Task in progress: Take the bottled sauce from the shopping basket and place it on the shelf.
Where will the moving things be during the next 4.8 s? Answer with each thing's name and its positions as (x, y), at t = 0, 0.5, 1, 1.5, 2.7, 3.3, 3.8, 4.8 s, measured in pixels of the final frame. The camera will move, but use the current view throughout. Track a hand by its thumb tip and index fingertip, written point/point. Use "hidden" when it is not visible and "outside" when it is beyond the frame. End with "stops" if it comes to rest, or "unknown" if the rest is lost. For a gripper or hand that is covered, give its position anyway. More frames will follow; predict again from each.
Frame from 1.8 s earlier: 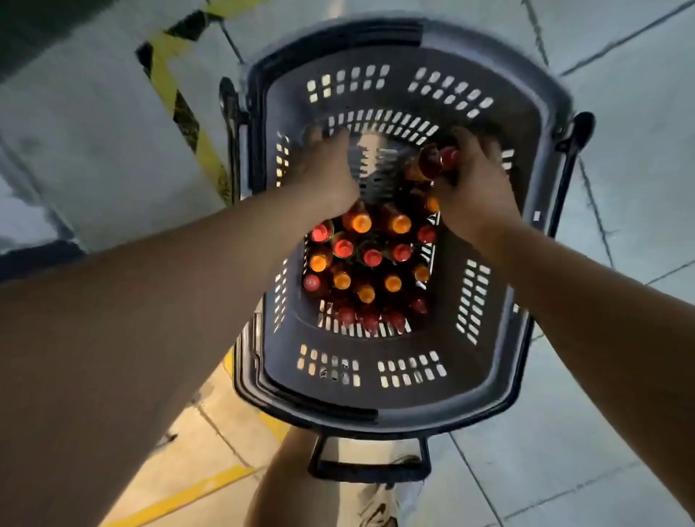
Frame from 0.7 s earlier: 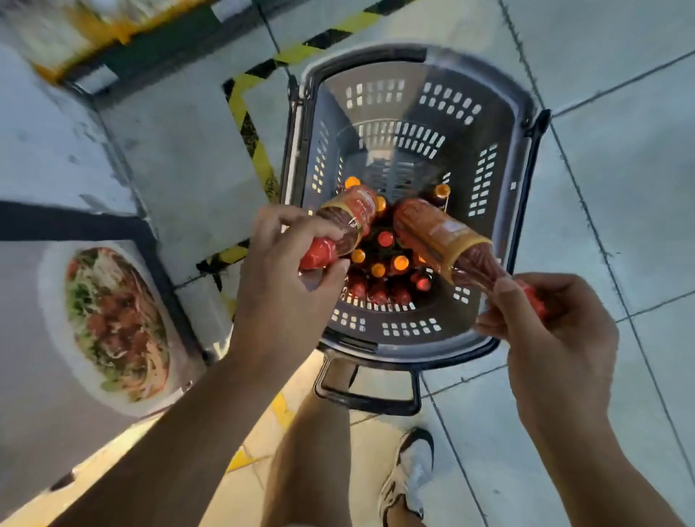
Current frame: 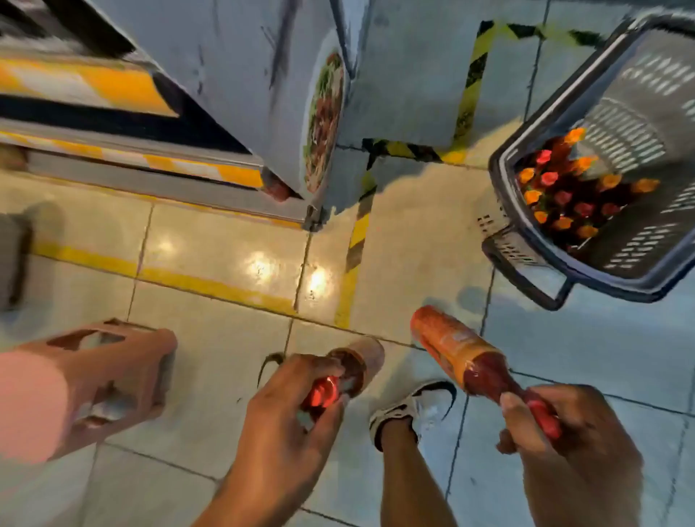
red-capped sauce bottle with orange label: (347, 372) (118, 372) (104, 337) (158, 214) (198, 183) stops
red-capped sauce bottle with orange label: (472, 361) (250, 348) (196, 332) (229, 209) (228, 186) stops
left hand: (345, 399)/(343, 367) (59, 398)/(27, 382) (45, 353)/(37, 342) (127, 223)/(114, 213) (149, 232)/(148, 217) outside unknown
right hand: (497, 395)/(524, 402) (186, 374)/(186, 365) (133, 345)/(144, 349) (179, 214)/(191, 214) (192, 223)/(195, 207) outside outside outside

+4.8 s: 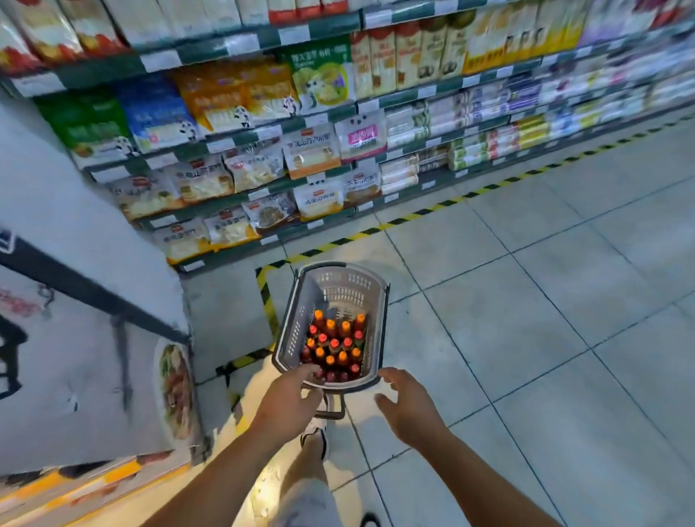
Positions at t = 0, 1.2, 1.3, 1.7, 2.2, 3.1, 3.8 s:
chili sauce bottle with orange nozzle: (331, 328) (329, 317) (330, 318) (327, 319) (314, 313) outside outside
chili sauce bottle with orange nozzle: (345, 329) (339, 316) (339, 317) (338, 314) (333, 314) outside outside
left hand: (319, 391)/(320, 369) (332, 325)/(333, 320) (331, 325)/(333, 320) (329, 327)/(332, 321) (319, 324)/(318, 317) outside outside
right hand: (376, 396)/(379, 372) (342, 329)/(342, 320) (341, 328)/(341, 320) (343, 321)/(342, 316) (342, 328)/(343, 318) outside outside

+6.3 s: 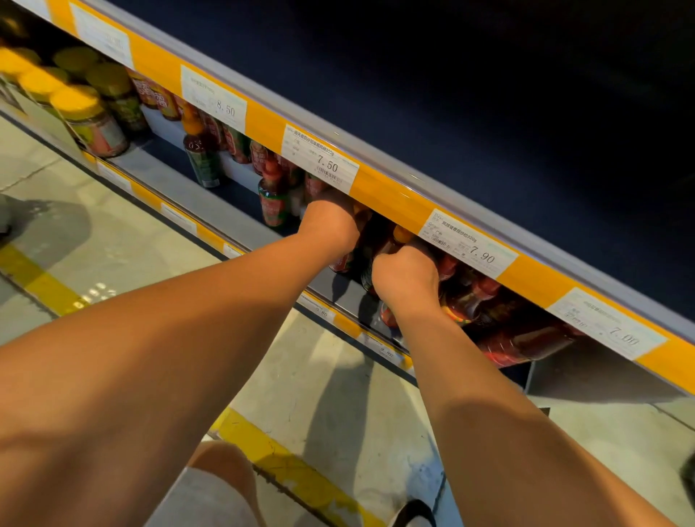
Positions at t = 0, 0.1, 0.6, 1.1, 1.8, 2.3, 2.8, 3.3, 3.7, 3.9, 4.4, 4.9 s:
chili sauce bottle with orange nozzle: (347, 252) (349, 252) (367, 235) stops
chili sauce bottle with orange nozzle: (386, 250) (385, 252) (403, 254) stops
left hand: (348, 221)/(347, 213) (351, 213)/(350, 203) (345, 259)/(342, 253) unknown
right hand: (386, 261)/(389, 266) (382, 268)/(384, 269) (369, 305)/(377, 299) unknown

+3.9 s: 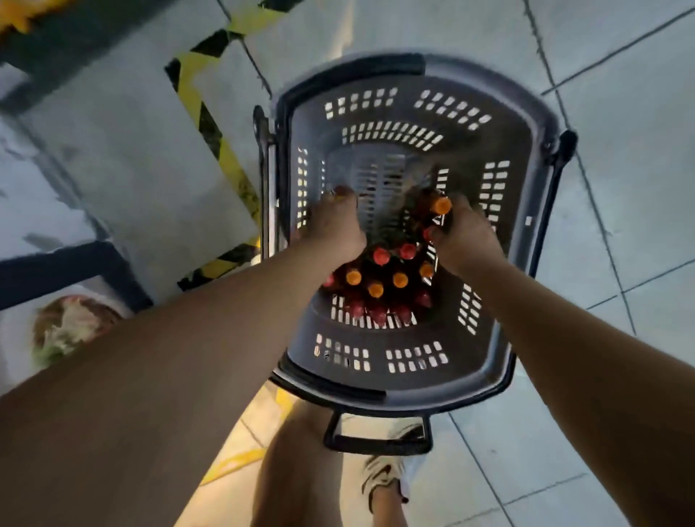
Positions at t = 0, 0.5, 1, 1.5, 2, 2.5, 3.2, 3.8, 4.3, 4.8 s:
chili sauce bottle with orange nozzle: (342, 196) (346, 233) (354, 310) outside outside outside outside outside outside outside
chili sauce bottle with orange nozzle: (432, 205) (428, 207) (442, 301) outside outside outside outside outside outside outside
left hand: (356, 235)/(350, 196) (343, 211)/(347, 204) (370, 338)/(362, 321) outside outside outside outside outside outside outside
right hand: (432, 231)/(445, 204) (434, 215)/(435, 204) (462, 348)/(481, 337) outside outside outside outside outside outside outside

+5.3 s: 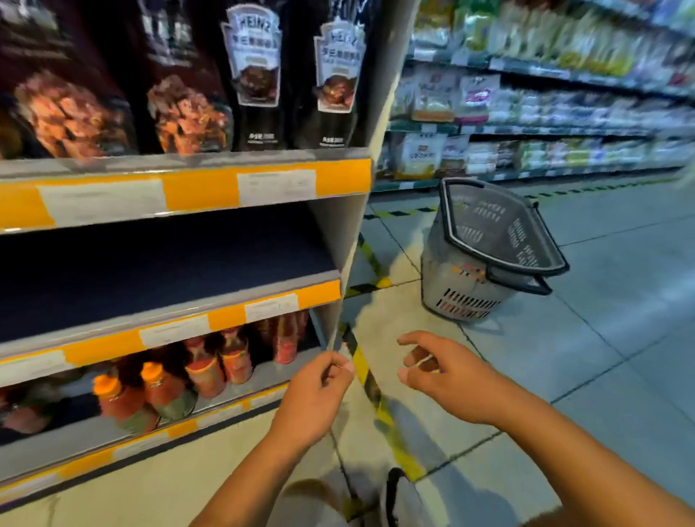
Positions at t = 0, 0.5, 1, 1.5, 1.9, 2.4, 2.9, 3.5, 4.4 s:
gray shopping basket: (491, 250) (491, 250) (491, 250) (491, 250) (491, 250) (491, 250) (491, 250) outside (497, 509)
left hand: (350, 365)/(351, 374) (484, 263)/(478, 278) (487, 209)/(473, 220) (454, 221)/(441, 221) (455, 217)/(449, 222) (508, 220)/(498, 225) (608, 278)/(590, 274) (526, 389)/(508, 381) (410, 425)/(400, 418)
right hand: (398, 374)/(394, 345) (568, 312)/(566, 317) (621, 248)/(621, 255) (544, 246)/(551, 245) (544, 250)/(547, 251) (623, 278)/(629, 276) outside outside outside

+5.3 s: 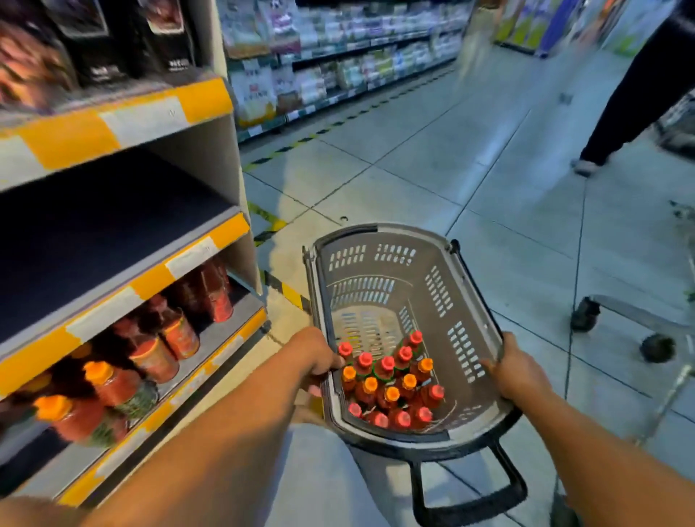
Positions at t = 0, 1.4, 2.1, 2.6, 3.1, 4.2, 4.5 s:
gray shopping basket: (407, 342) (378, 406) (372, 352) stops
red-capped sauce bottle with green label: (345, 353) (345, 353) (301, 431) (340, 390) (238, 262) (72, 477) (95, 440)
red-capped sauce bottle with green label: (365, 363) (365, 363) (325, 456) (354, 401) (348, 283) (135, 407) (126, 410)
left hand: (341, 366)/(328, 373) (320, 375)/(314, 367) (322, 418)/(321, 412) (336, 374)/(343, 370) (168, 304)/(151, 271) outside outside
right hand: (480, 357)/(500, 344) (431, 342)/(437, 310) (339, 412)/(338, 401) (351, 386)/(358, 376) (331, 299)/(347, 302) outside/(2, 462) outside

